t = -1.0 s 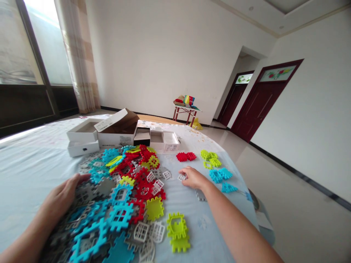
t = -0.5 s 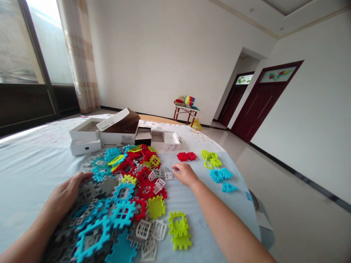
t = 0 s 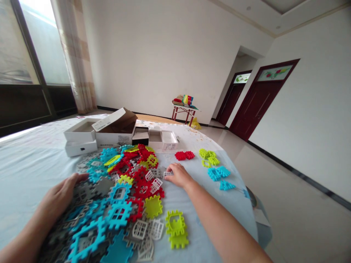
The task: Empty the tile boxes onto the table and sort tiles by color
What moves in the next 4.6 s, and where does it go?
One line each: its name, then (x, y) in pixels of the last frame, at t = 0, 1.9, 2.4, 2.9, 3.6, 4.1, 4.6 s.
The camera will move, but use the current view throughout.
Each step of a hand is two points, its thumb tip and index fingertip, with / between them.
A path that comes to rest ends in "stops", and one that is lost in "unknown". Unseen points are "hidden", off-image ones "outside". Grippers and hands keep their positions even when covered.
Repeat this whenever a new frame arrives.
small white lattice piece: (168, 174) hidden (184, 175) stops
solid gray tile: (162, 170) (175, 170) (199, 190) (197, 187) (200, 187) stops
gray window tile: (156, 173) (156, 173) (156, 173) (156, 173) (160, 175) (181, 188) (180, 189)
right hand: (165, 178)/(167, 174) (174, 178)/(173, 162) (197, 188)/(201, 177) (197, 194)/(190, 178) (162, 182)/(157, 174) (186, 190)/(182, 180) (179, 195)/(175, 189)

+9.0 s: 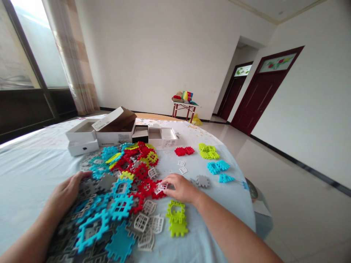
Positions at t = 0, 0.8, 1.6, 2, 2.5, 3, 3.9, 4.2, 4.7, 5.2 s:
solid red tile: (157, 193) (157, 193) (158, 191) (160, 191) (177, 162) (179, 149) stops
red cutout tile: (146, 187) (146, 187) (146, 187) (146, 187) (146, 187) (146, 187) (146, 187) (149, 189) (156, 182) (163, 170)
white lattice window piece: hidden (158, 188) hidden hidden (156, 198) stops
right hand: (165, 191)/(160, 186) (162, 193)/(158, 183) (163, 184)/(159, 184) (159, 202)/(160, 180) (174, 169)/(177, 158) (176, 150)/(181, 147) (149, 194)/(149, 179) (149, 190)/(152, 182) (166, 185)/(158, 179) (163, 177)/(162, 165)

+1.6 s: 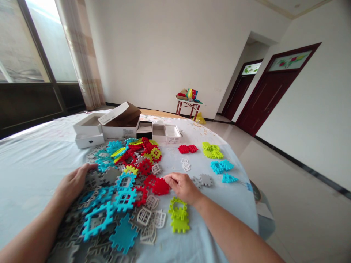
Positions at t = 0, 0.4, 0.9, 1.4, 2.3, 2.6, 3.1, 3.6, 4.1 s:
solid red tile: (161, 187) (163, 187) (181, 160) (182, 146) stops
red cutout tile: (150, 182) (150, 182) (150, 182) (150, 182) (150, 182) (153, 184) (159, 178) (166, 167) (195, 146)
right hand: (166, 180)/(162, 180) (162, 198)/(163, 177) (177, 166)/(180, 156) (179, 147)/(185, 144) (152, 189)/(153, 174) (152, 185)/(155, 177) (168, 181)/(161, 175) (166, 174)/(166, 162) (194, 148)/(196, 143)

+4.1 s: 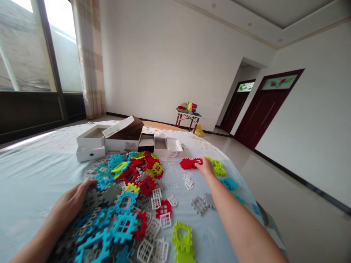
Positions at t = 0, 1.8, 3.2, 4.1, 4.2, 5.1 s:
red window tile: (163, 209) (163, 209) (163, 209) (163, 209) (166, 210) (174, 169)
white lattice window piece: (165, 220) (165, 220) (173, 223) hidden hidden hidden
right hand: (197, 163)/(199, 158) (158, 208)/(154, 200) (167, 233)/(164, 219) (174, 203)/(172, 197) (167, 221)/(166, 204) (184, 164)/(182, 163)

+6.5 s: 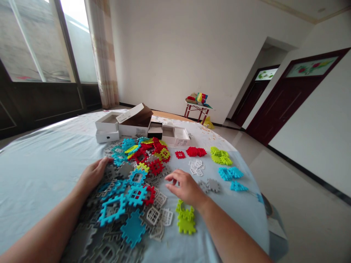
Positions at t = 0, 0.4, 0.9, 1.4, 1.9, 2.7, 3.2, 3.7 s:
red cutout tile: (150, 195) (151, 196) (182, 156) (181, 152) (181, 152) (181, 152) (181, 152) hidden
red window tile: (156, 167) (156, 167) (156, 167) (156, 167) (156, 167) (174, 160) (180, 153) (180, 153)
right hand: (167, 186)/(165, 181) (155, 206)/(149, 188) (183, 159)/(186, 151) (185, 160)/(185, 156) (164, 174)/(159, 163) (177, 165)/(177, 155) (176, 166)/(174, 160) (169, 176)/(165, 171)

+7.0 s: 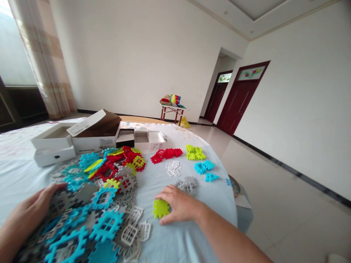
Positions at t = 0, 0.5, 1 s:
solid lime green tile: (161, 208) (179, 169) hidden
right hand: (160, 226)/(154, 198) (177, 175)/(177, 161) (180, 158)/(179, 152)

